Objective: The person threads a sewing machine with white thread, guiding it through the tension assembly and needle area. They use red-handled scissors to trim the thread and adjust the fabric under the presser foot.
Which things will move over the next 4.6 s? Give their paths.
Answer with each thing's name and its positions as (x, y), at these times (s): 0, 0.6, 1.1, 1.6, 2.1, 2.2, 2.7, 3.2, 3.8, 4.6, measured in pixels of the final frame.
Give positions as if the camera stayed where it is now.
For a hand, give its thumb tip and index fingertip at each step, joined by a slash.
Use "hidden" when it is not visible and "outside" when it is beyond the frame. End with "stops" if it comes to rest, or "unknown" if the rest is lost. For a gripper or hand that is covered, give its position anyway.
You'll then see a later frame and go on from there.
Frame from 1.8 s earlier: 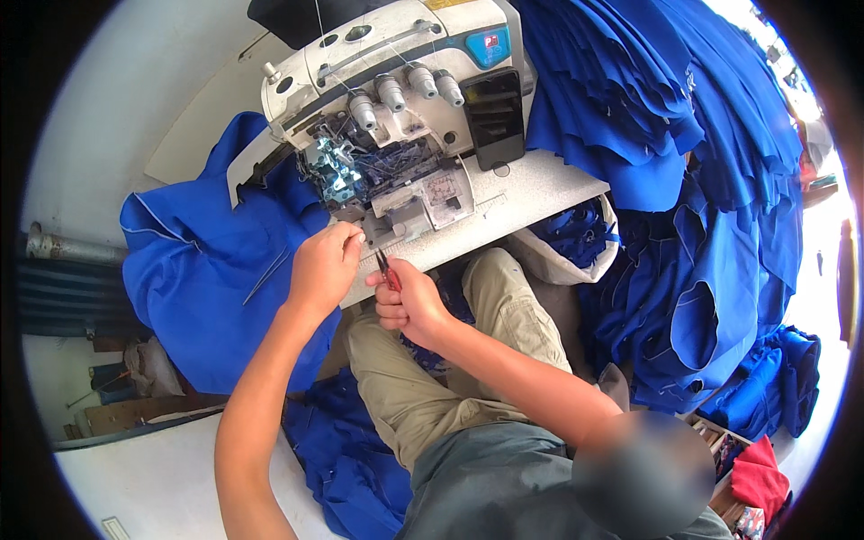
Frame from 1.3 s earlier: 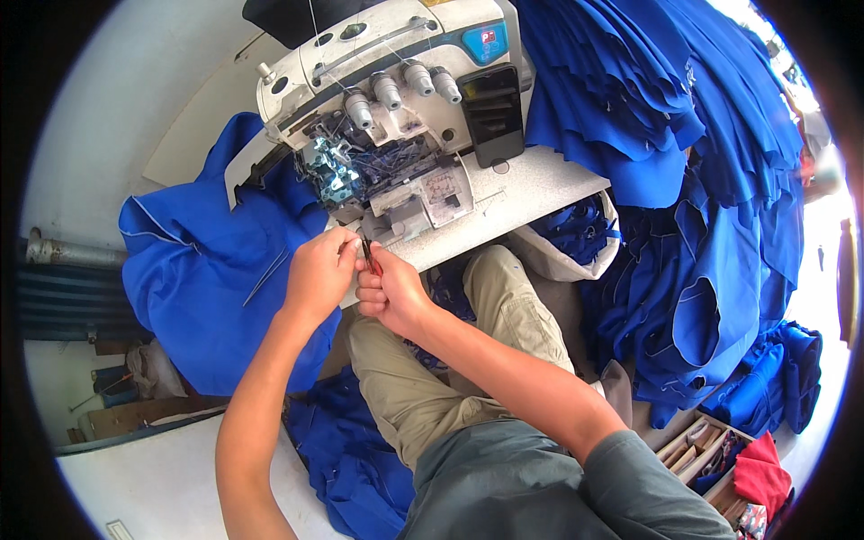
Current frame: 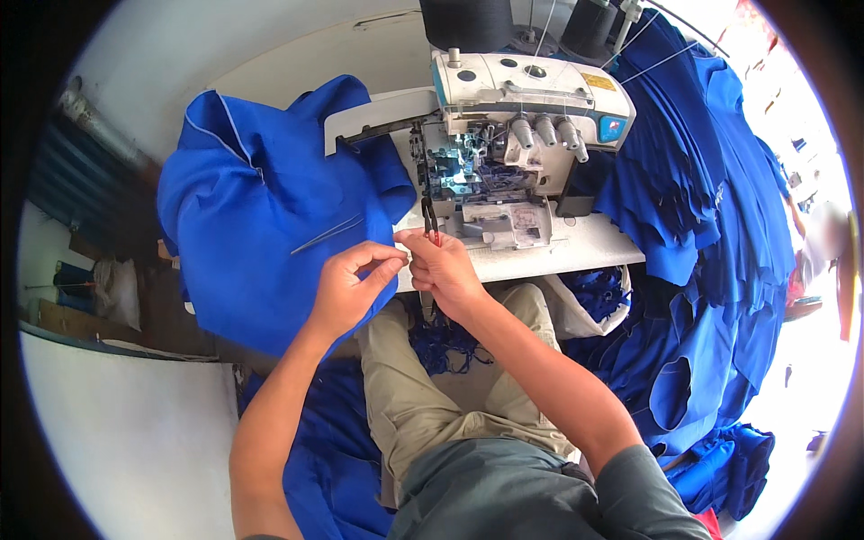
red-handled thread snips: (432, 225) (422, 222) (409, 208) (417, 200) (424, 187) (427, 186) (426, 182) (427, 183) (431, 183) (432, 208)
curved metal tweezers: (327, 235) (327, 235) (327, 235) (336, 225) (345, 215) (341, 204) (357, 228) (367, 230) (363, 213) (380, 237)
left hand: (399, 265)/(402, 260) (356, 189)/(368, 191) (401, 143)/(407, 151) (382, 146)/(392, 154) (338, 218)/(336, 213) (334, 208)/(336, 207) (357, 238)/(354, 212) (360, 234)/(363, 220) (393, 224)/(391, 217) (392, 235)/(393, 233)
right hand: (404, 237)/(415, 248) (391, 236)/(396, 243) (379, 221)/(384, 226) (386, 210)/(392, 216) (396, 201)/(401, 208) (398, 199)/(401, 207) (396, 194)/(402, 202) (395, 196)/(403, 202) (401, 196)/(406, 202) (402, 219)/(405, 228)

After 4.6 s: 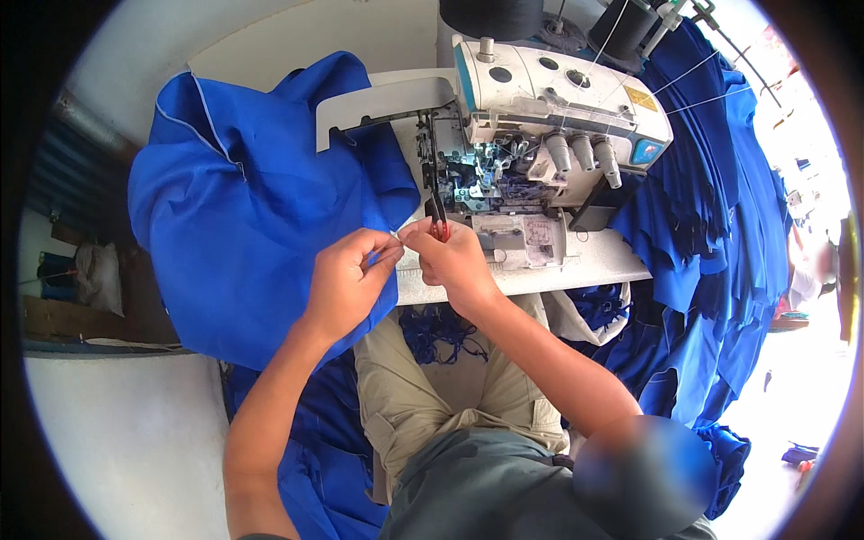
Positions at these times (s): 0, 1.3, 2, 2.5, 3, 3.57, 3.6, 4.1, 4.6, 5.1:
red-handled thread snips: (440, 221) (461, 227) (463, 223) (465, 233) (464, 233) (466, 235) (466, 235) (455, 229) (452, 223) (453, 222)
curved metal tweezers: (379, 250) (402, 236) (400, 234) (398, 231) (398, 223) (396, 216) (396, 216) (393, 212) (390, 211) (382, 198)
left hand: (395, 251)/(395, 249) (422, 245)/(435, 226) (410, 236)/(423, 225) (414, 230)/(420, 219) (418, 223)/(417, 219) (417, 220)/(412, 215) (417, 220)/(412, 215) (415, 214)/(412, 209) (415, 210)/(410, 207) (406, 198)/(401, 203)
right hand: (406, 233)/(409, 241) (434, 247)/(443, 251) (437, 236)/(445, 241) (440, 231)/(447, 230) (437, 225)/(442, 220) (429, 228)/(436, 211) (429, 227)/(436, 211) (429, 220)/(437, 220) (426, 213)/(430, 219) (418, 223)/(428, 202)

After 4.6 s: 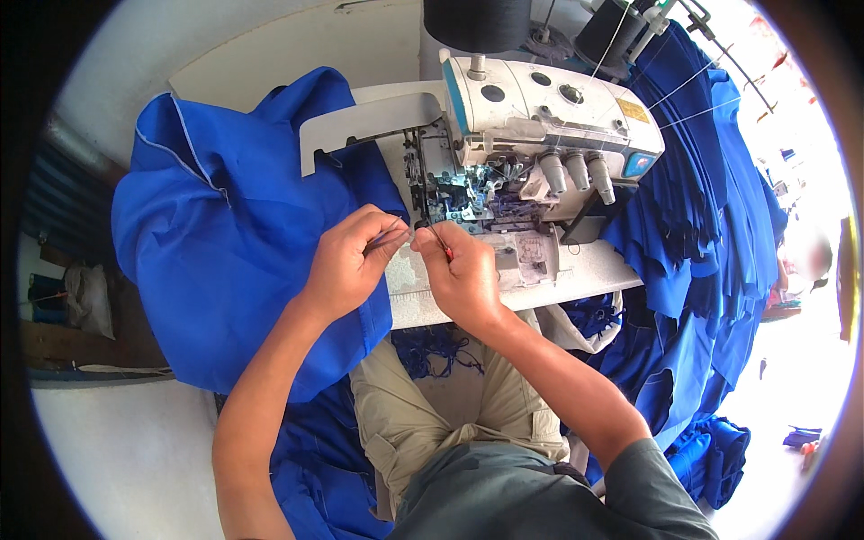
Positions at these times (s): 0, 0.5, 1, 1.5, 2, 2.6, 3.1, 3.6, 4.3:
red-handled thread snips: (444, 246) (446, 245) (446, 242) (450, 244) (552, 500) (468, 259) (448, 247) (449, 249) (450, 255)
right hand: (417, 237)/(421, 242) (410, 248)/(419, 226) (414, 238)/(420, 236) (425, 235)/(427, 235) outside (425, 259)/(433, 252) (414, 242)/(422, 232) (422, 237)/(428, 233) (415, 249)/(422, 227)

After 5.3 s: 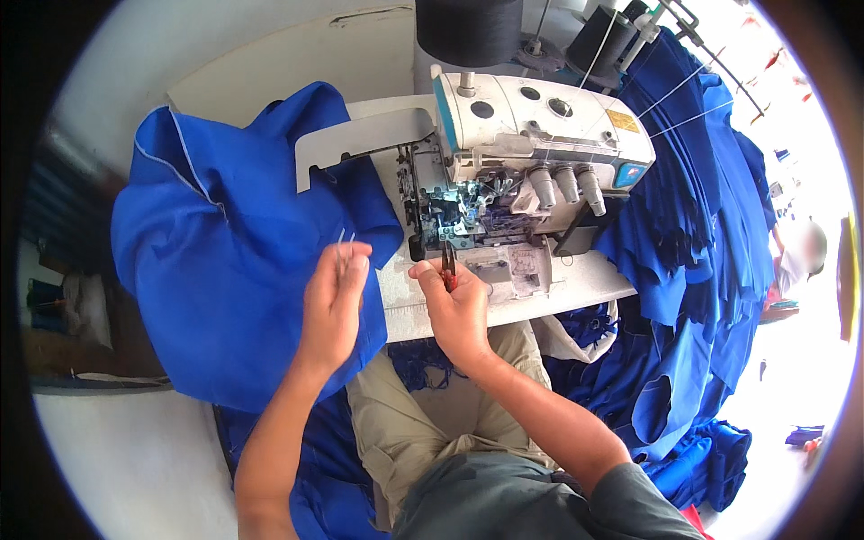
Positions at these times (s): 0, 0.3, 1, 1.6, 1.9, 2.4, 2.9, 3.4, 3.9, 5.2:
red-handled thread snips: (450, 269) (457, 276) (464, 284) (456, 290) (452, 294) (453, 295) (459, 297) (490, 347) (509, 380) (501, 383)
curved metal tweezers: (343, 256) (378, 307) (411, 308) (409, 310) (408, 311) (409, 312) (402, 305) (338, 248) (356, 186) (376, 189)
left hand: (360, 258)/(370, 256) (381, 309)/(397, 297) (409, 316)/(416, 315) (409, 319)/(411, 313) (408, 318)/(411, 315) (411, 319)/(413, 315) (401, 314)/(405, 312) (337, 261)/(340, 259) (352, 191)/(354, 192) (371, 193)/(372, 191)
right hand: (422, 266)/(415, 276) (429, 274)/(419, 285) (439, 284)/(428, 296) (433, 290)/(425, 300) (431, 292)/(425, 301) (431, 290)/(426, 301) (437, 295)/(424, 302) (468, 344)/(460, 348) (494, 380)/(494, 376) (488, 382)/(492, 378)

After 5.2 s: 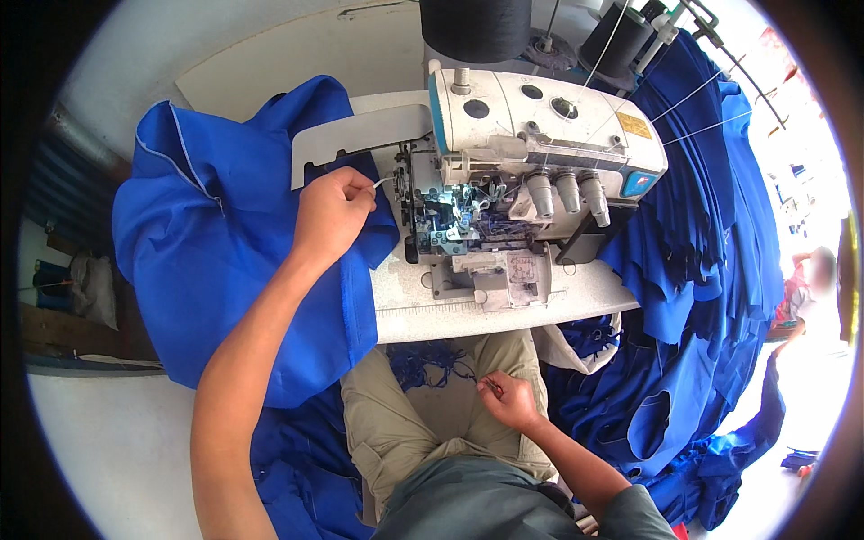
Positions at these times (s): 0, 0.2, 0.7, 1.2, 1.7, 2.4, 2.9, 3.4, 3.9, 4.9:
red-handled thread snips: (495, 389) (495, 389) (495, 388) (494, 387) (493, 387) (494, 388) (493, 388) (493, 387) (493, 387) (423, 263)
curved metal tweezers: (373, 188) (373, 187) (374, 189) (372, 192) (370, 194) (371, 197) (372, 197) (374, 196) (374, 197) (365, 294)
left hand: (368, 191)/(370, 189) (368, 192)/(369, 190) (369, 193)/(371, 191) (370, 195)/(368, 188) (369, 200)/(367, 199) (370, 203)/(369, 204) (370, 204)/(371, 206) (371, 203)/(371, 203) (372, 202)/(372, 204) (361, 304)/(362, 304)

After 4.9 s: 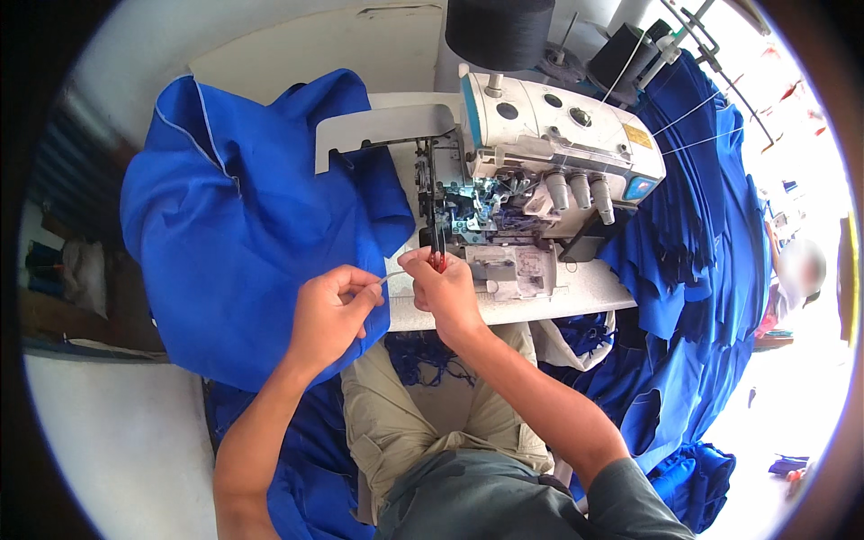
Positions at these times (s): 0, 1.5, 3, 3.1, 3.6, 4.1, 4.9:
red-handled thread snips: (439, 252) (433, 254) (447, 285) (446, 285) (452, 299) (447, 313) (451, 322)
curved metal tweezers: (382, 279) (389, 298) (392, 298) (393, 298) (392, 289) (375, 216) (412, 208)
left hand: (377, 289)/(377, 289) (380, 305)/(386, 304) (392, 305)/(395, 310) (392, 306)/(396, 310) (390, 295)/(394, 297) (379, 222)/(382, 225) (411, 214)/(417, 216)
right hand: (407, 257)/(405, 265) (412, 279)/(410, 282) (411, 294)/(417, 298) (412, 293)/(417, 299) (422, 304)/(428, 303) (429, 312)/(432, 308) (432, 315)/(434, 311)

